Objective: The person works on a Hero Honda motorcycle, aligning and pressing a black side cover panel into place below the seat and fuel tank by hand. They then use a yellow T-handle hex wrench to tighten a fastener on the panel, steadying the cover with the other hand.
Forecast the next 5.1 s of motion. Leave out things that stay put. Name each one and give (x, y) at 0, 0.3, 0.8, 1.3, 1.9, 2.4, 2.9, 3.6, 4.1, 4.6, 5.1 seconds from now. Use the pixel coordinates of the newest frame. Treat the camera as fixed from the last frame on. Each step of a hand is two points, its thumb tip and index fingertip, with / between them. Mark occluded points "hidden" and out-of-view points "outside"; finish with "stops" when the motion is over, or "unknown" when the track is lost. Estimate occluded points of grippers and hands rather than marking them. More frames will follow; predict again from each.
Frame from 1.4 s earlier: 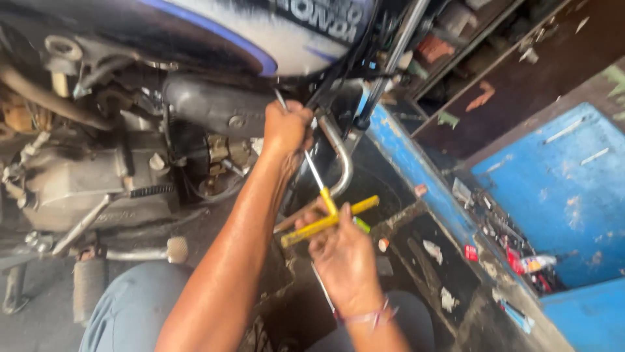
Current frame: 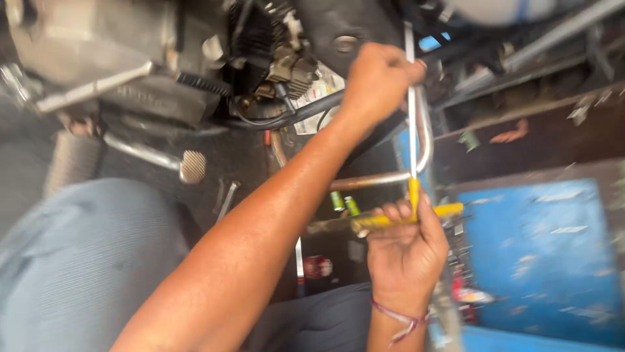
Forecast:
yellow T-handle wrench: (413, 156) (413, 130) (423, 142) (429, 187) (400, 201) (428, 188) (420, 121) (432, 150) (417, 126) (402, 107) (401, 96)
left hand: (418, 55)/(411, 72) (418, 64)/(407, 78) (422, 60)/(411, 70) (428, 126)/(422, 120) (427, 85)/(432, 112) outside outside outside outside outside outside
right hand: (425, 196)/(412, 186) (434, 185)/(424, 191) (445, 188)/(441, 170) (440, 241)/(439, 218) (409, 260)/(403, 245) (439, 249)/(435, 236) (411, 201)/(429, 192) (412, 222)/(436, 213) (403, 210)/(427, 193) (394, 167)/(420, 153) (397, 157)/(415, 136)

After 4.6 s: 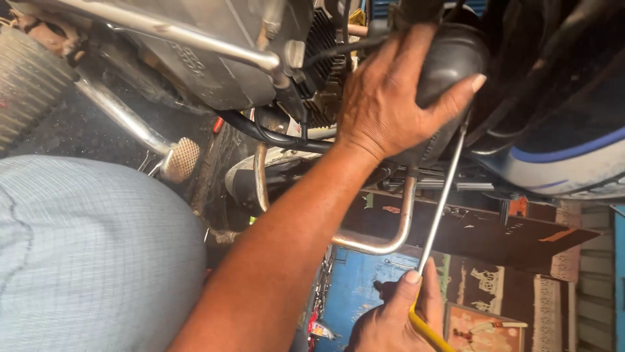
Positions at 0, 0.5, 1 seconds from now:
left hand: (474, 86)/(432, 23) (475, 82)/(439, 39) (477, 83)/(443, 26)
right hand: (416, 272)/(431, 263) (412, 259)/(437, 250) (428, 263)/(447, 253)

